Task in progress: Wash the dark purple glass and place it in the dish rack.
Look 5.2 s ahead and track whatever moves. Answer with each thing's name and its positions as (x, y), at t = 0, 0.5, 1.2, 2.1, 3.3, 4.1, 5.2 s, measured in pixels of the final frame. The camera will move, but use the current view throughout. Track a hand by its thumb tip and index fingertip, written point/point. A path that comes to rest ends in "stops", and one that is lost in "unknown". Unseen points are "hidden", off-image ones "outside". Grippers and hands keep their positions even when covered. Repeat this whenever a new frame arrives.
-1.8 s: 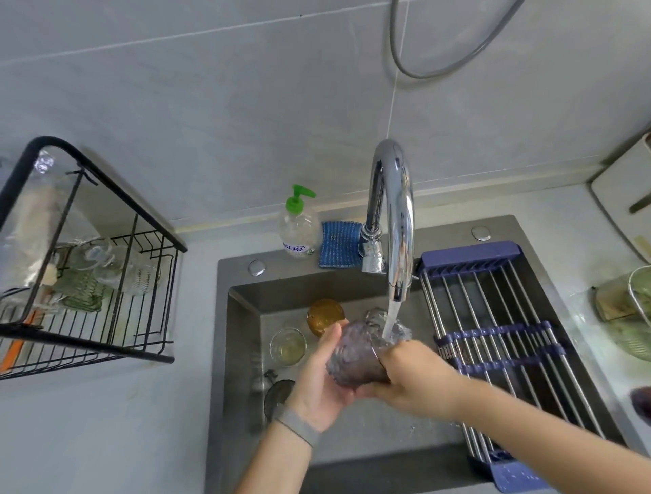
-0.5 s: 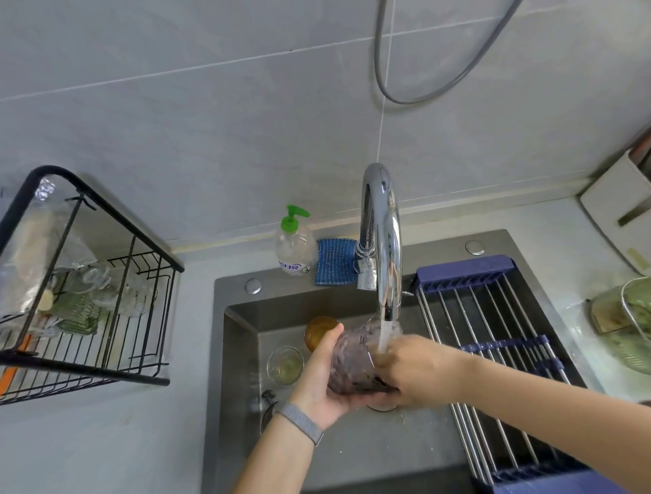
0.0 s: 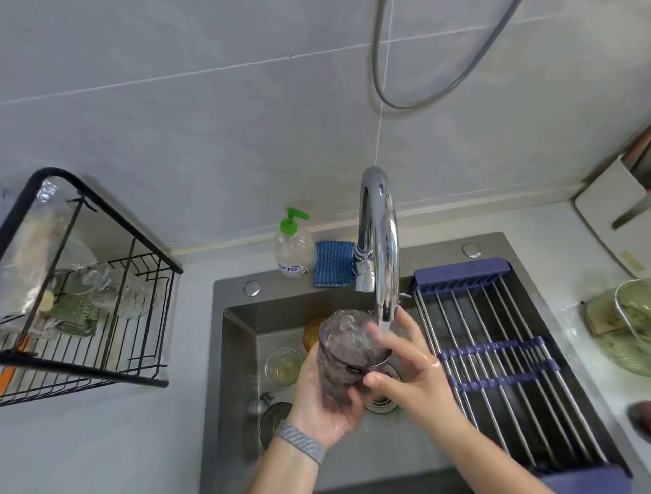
dark purple glass: (351, 355) (376, 380) (376, 380) (414, 365) (388, 375) (384, 382) (404, 374)
left hand: (334, 333)/(378, 353) (334, 331)/(351, 335) (334, 333)/(353, 335) (366, 324)/(385, 327) (350, 332)/(377, 332) (348, 337)/(385, 345) (369, 341)/(378, 334)
right hand: (359, 386)/(364, 325) (342, 374)/(364, 345) (363, 359)/(361, 340) (390, 338)/(380, 343) (399, 345)/(369, 346) (392, 350)/(366, 354) (408, 347)/(377, 345)

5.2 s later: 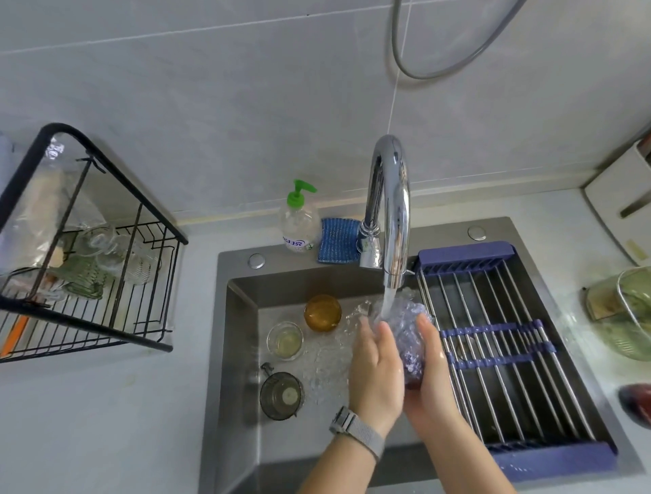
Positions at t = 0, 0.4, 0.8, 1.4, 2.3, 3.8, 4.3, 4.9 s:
dark purple glass: (406, 344) (385, 339) (389, 348) (389, 351) (371, 366) (368, 350) (354, 360) (365, 366)
left hand: (373, 311)/(381, 307) (364, 281)/(400, 305) (390, 312)/(385, 312) (378, 306)/(391, 317) (394, 352)/(385, 310) (352, 322)/(374, 346) (336, 349)/(363, 351) (348, 340)/(385, 368)
right hand: (412, 317)/(380, 316) (389, 314)/(368, 311) (419, 307)/(385, 328) (417, 308)/(379, 321) (379, 368)/(363, 351) (381, 349)/(377, 346) (377, 358)/(372, 365) (376, 382)/(375, 367)

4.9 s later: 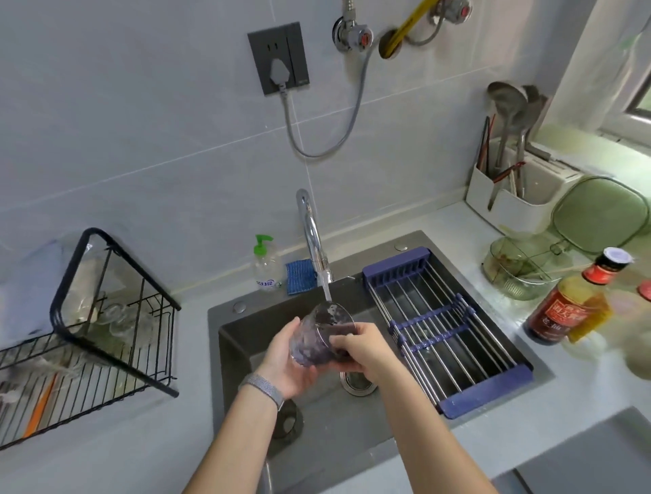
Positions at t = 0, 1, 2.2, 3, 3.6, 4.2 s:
dark purple glass: (321, 335) (335, 327) (334, 328) (329, 330) (334, 332) (341, 332)
left hand: (306, 319)/(334, 331) (323, 325)/(338, 312) (336, 328)/(339, 331) (330, 326)/(321, 320) (333, 328)/(327, 323) (342, 336)/(332, 315)
right hand: (332, 345)/(330, 336) (350, 334)/(346, 313) (344, 336)/(334, 318) (340, 327)/(334, 322) (337, 326)/(335, 320) (337, 332)/(334, 332)

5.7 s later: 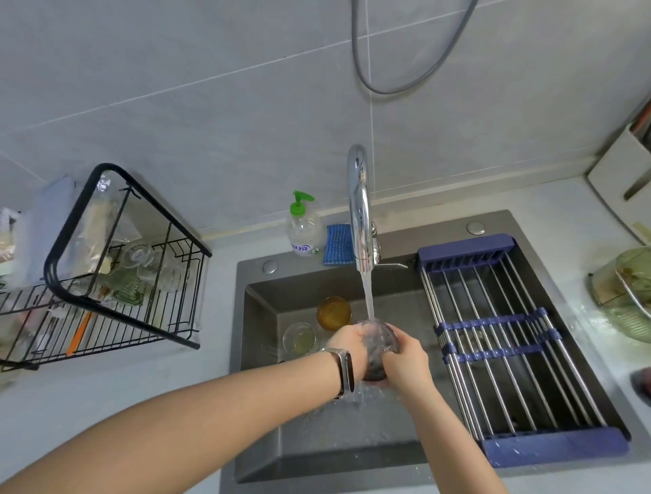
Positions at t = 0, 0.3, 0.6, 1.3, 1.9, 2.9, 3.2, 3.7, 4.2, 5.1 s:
dark purple glass: (375, 349) (391, 329) (376, 327) (386, 327) (395, 321) (383, 327) (381, 328) (380, 325) (375, 324) (362, 325)
left hand: (366, 348)/(375, 329) (370, 350)/(366, 346) (382, 348)/(381, 340) (415, 348)/(402, 344) (423, 330)/(397, 315) (395, 307)/(391, 325) (365, 292)/(378, 310) (375, 293)/(380, 310) (385, 306)/(384, 329) (365, 308)/(368, 315)
right hand: (386, 352)/(378, 324) (392, 343)/(385, 328) (387, 312)/(371, 306) (393, 300)/(375, 314) (409, 306)/(390, 317) (386, 308)/(368, 321) (387, 310)/(387, 304) (388, 311)/(382, 303) (387, 302)/(373, 311) (394, 308)/(382, 302)

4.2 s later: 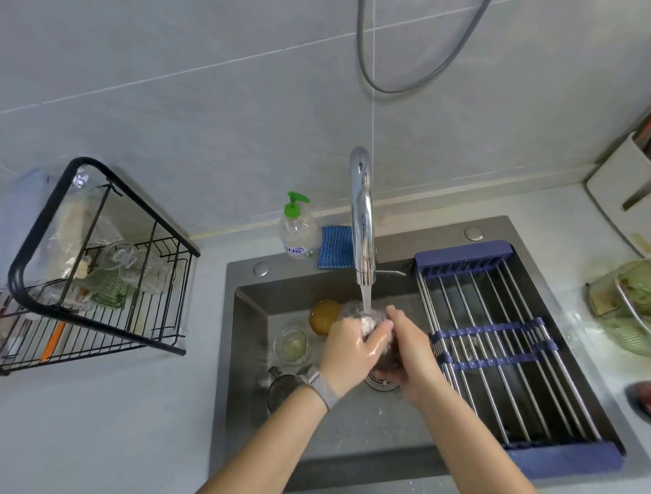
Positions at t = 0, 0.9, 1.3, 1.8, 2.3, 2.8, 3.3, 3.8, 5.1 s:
dark purple glass: (371, 336) (359, 338) (352, 348) (358, 327) (380, 332) (378, 363) (371, 340) (358, 348) (373, 323)
left hand: (383, 317)/(381, 342) (363, 322)/(364, 326) (373, 328)/(363, 323) (358, 293)/(366, 321) (353, 305)/(371, 314) (383, 318)/(384, 323) (359, 314)/(385, 330) (350, 318)/(375, 335) (386, 352)/(369, 289)
right hand: (384, 312)/(370, 321) (393, 321)/(380, 314) (372, 301)/(346, 316) (365, 301)/(352, 307) (370, 313)/(359, 321) (350, 370)/(361, 332) (377, 284)/(367, 307) (356, 301)/(356, 309) (355, 388)/(361, 337)

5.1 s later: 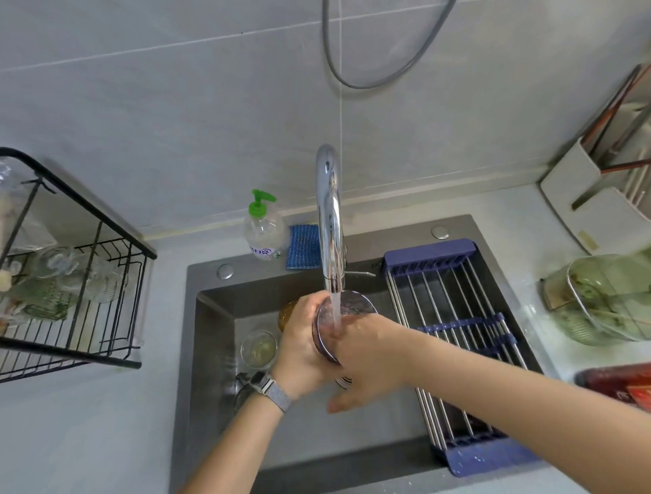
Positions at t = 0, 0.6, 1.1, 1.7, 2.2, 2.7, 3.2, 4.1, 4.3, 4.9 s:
dark purple glass: (343, 327) (333, 329) (340, 349) (352, 367) (324, 366) (306, 378) (329, 388) (375, 407) (355, 399) (304, 438)
chrome faucet lever: (359, 273) (359, 273) (359, 273) (359, 273) (359, 273) (362, 262) stops
left hand: (357, 356)/(338, 293) (355, 361)/(337, 298) (362, 379)/(342, 328) (307, 371)/(324, 375) (351, 393)/(329, 340) (332, 396)/(306, 347) (354, 432)/(315, 350) (234, 461)/(245, 447) (236, 481)/(245, 478) outside/(210, 491)
right hand: (325, 396)/(332, 342) (349, 372)/(335, 359) (316, 378)/(322, 340) (338, 367)/(335, 343) (319, 365)/(316, 337) (391, 264)/(367, 262) (350, 347)/(289, 386) (370, 367)/(383, 356) (340, 371)/(356, 344) (290, 407)/(302, 382)

